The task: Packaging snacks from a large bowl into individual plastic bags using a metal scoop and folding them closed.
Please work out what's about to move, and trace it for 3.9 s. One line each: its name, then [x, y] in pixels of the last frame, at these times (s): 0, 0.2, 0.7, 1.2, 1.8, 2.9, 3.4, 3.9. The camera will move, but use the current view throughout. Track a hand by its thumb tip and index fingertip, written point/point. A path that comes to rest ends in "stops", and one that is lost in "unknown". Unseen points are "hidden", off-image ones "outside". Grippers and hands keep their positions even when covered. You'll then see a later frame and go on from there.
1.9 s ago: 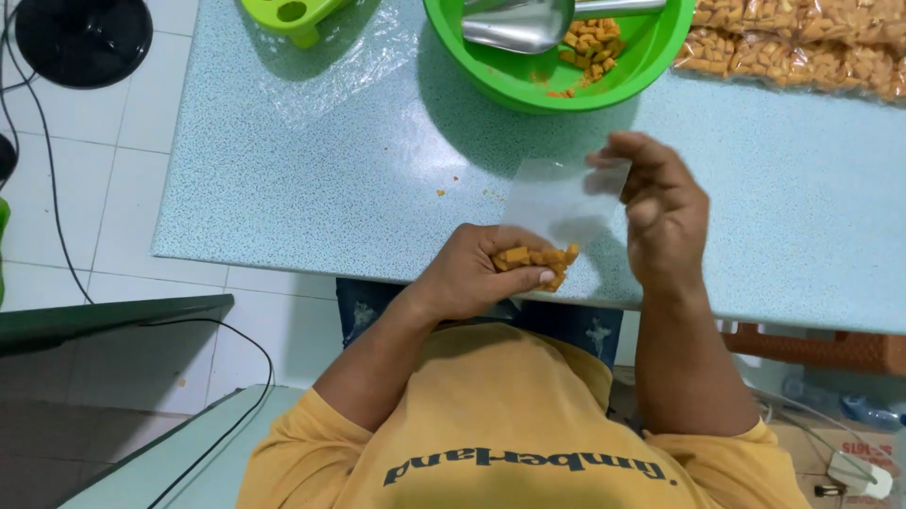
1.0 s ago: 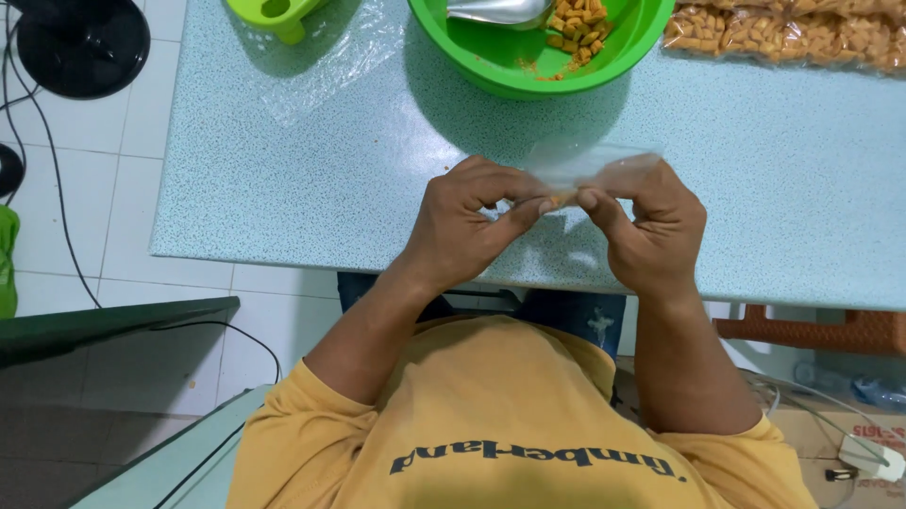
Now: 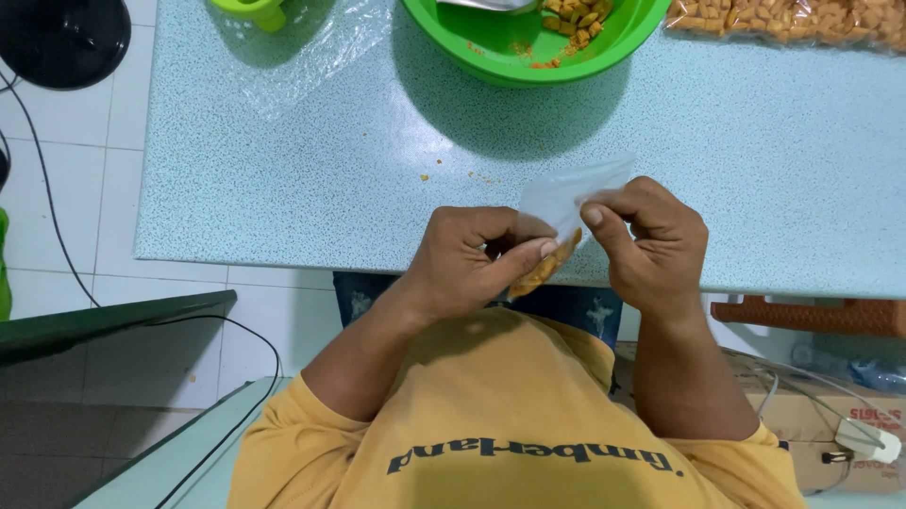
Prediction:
clear plastic bag of orange snacks: [555, 240] [538, 224] [534, 230] [537, 224] [547, 192] [536, 214] [530, 214] [527, 229]
left hand: [548, 245]/[555, 232] [551, 223]/[551, 215] [552, 266]/[544, 230] [507, 225]/[508, 173] [526, 206]/[529, 196] [507, 211]/[515, 187] [505, 241]/[514, 227] [543, 275]/[535, 186]
right hand: [589, 205]/[584, 196] [560, 229]/[594, 163] [550, 223]/[548, 204] [555, 217]/[547, 212] [557, 192]/[548, 183] [558, 218]/[594, 153] [541, 245]/[559, 198] [511, 275]/[535, 196]

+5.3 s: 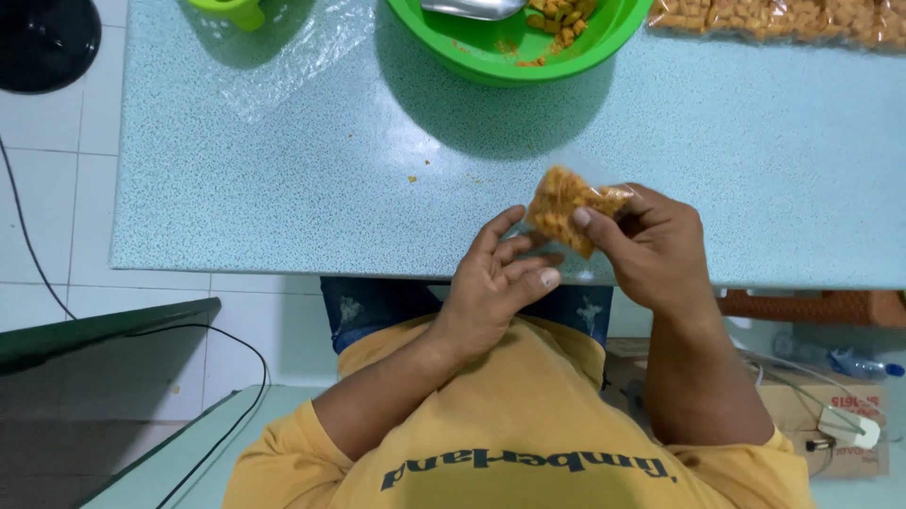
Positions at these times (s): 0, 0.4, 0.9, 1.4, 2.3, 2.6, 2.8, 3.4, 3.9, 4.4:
clear plastic bag of orange snacks: [572, 208] [568, 228] [555, 212] [551, 209] [631, 128] [648, 107] [646, 107] [638, 98] [741, 11] outside
left hand: [555, 274]/[527, 210] [539, 226]/[536, 196] [534, 214]/[524, 176] [545, 205]/[543, 196] [594, 153]/[588, 146] [642, 135]/[625, 127] [636, 135]/[621, 129] [632, 142]/[615, 150] [697, 213]/[682, 207] [717, 213]/[680, 219]
right hand: [582, 209]/[583, 207] [585, 227]/[581, 229] [571, 226]/[565, 220] [559, 237]/[563, 219] [637, 106]/[628, 100] [647, 87]/[639, 91] [649, 82]/[635, 94] [646, 84]/[643, 100] outside/[738, 20] outside

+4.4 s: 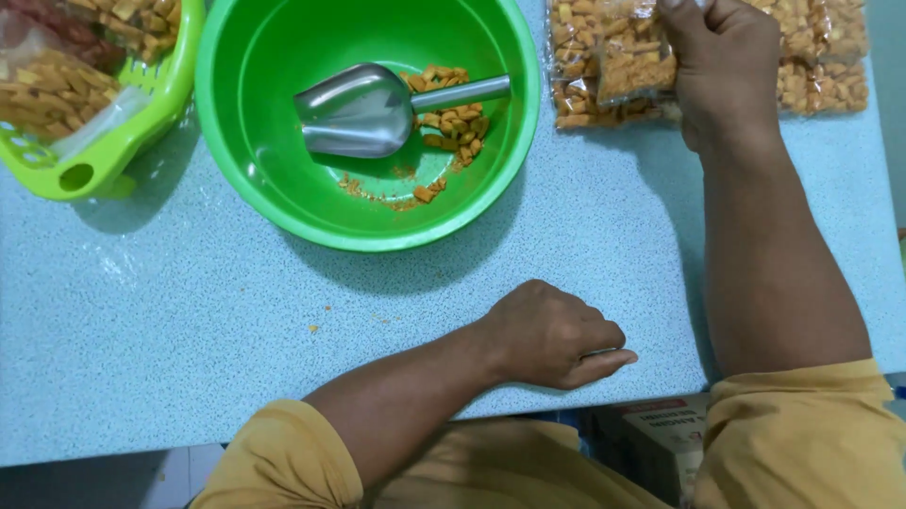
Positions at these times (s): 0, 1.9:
clear plastic bag of orange snacks: [637, 54] [572, 61]
left hand: [629, 354]/[598, 350] [616, 316]/[614, 303]

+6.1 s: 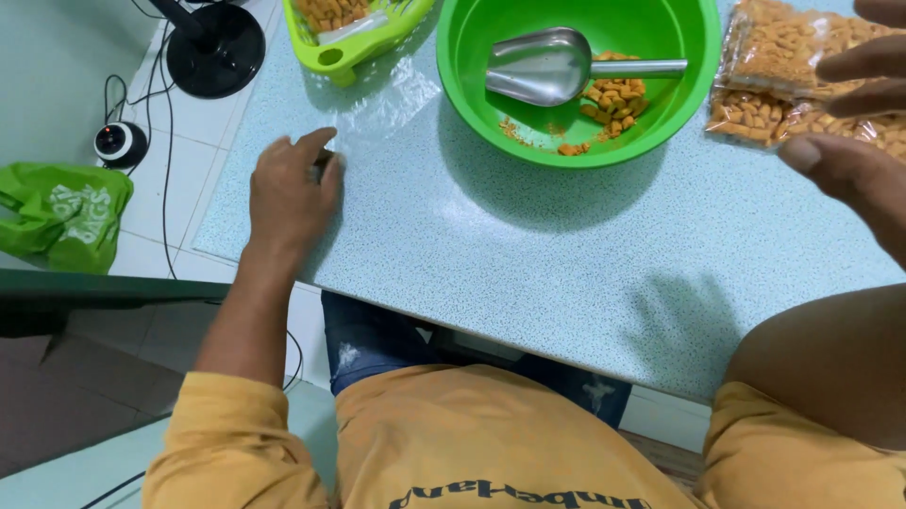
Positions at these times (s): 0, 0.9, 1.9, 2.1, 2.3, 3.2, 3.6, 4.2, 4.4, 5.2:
empty clear plastic bag: [385, 107] [509, 221] [466, 205] [464, 190] [456, 181] [460, 173] [450, 162] [432, 186] [437, 194] [443, 201]
left hand: [335, 163]/[335, 133] [436, 247]/[439, 204] [415, 214]/[406, 208] [416, 205]/[409, 200] [422, 207]/[421, 204] [430, 226]/[403, 206] [401, 210]/[400, 202] [384, 211]/[375, 202] [394, 223]/[394, 215] [398, 229]/[396, 192]
right hand: [773, 151]/[853, 26] [511, 232]/[512, 220] [462, 220]/[468, 179] [459, 223]/[461, 207] [451, 220]/[440, 221] [439, 197]/[453, 195] [424, 217]/[440, 215] [436, 215]/[451, 224] [439, 216]/[447, 193] [460, 247]/[429, 225]

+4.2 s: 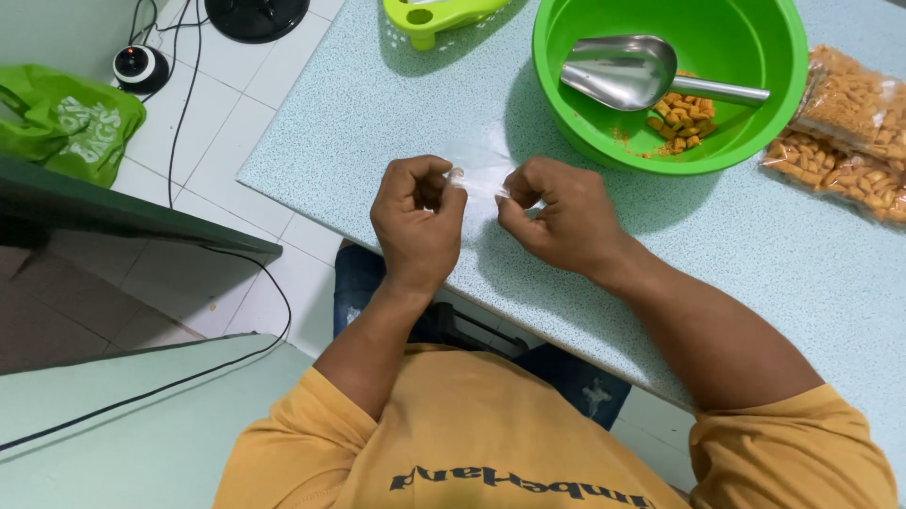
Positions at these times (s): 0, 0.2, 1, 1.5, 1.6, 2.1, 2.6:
empty clear plastic bag: [481, 170] [485, 178] [489, 186] [476, 197] [476, 200] [476, 196] [493, 188]
left hand: [452, 181]/[448, 169] [461, 194]/[467, 185] [467, 200]/[478, 162] [442, 202]/[459, 171] [437, 205]/[455, 189] [440, 200]/[452, 185] [483, 212]/[496, 201]
right hand: [502, 194]/[516, 206] [504, 196]/[519, 175] [521, 230]/[495, 203] [517, 243]/[484, 185] [524, 242]/[485, 178] [518, 221]/[500, 200] [510, 210]/[504, 200]

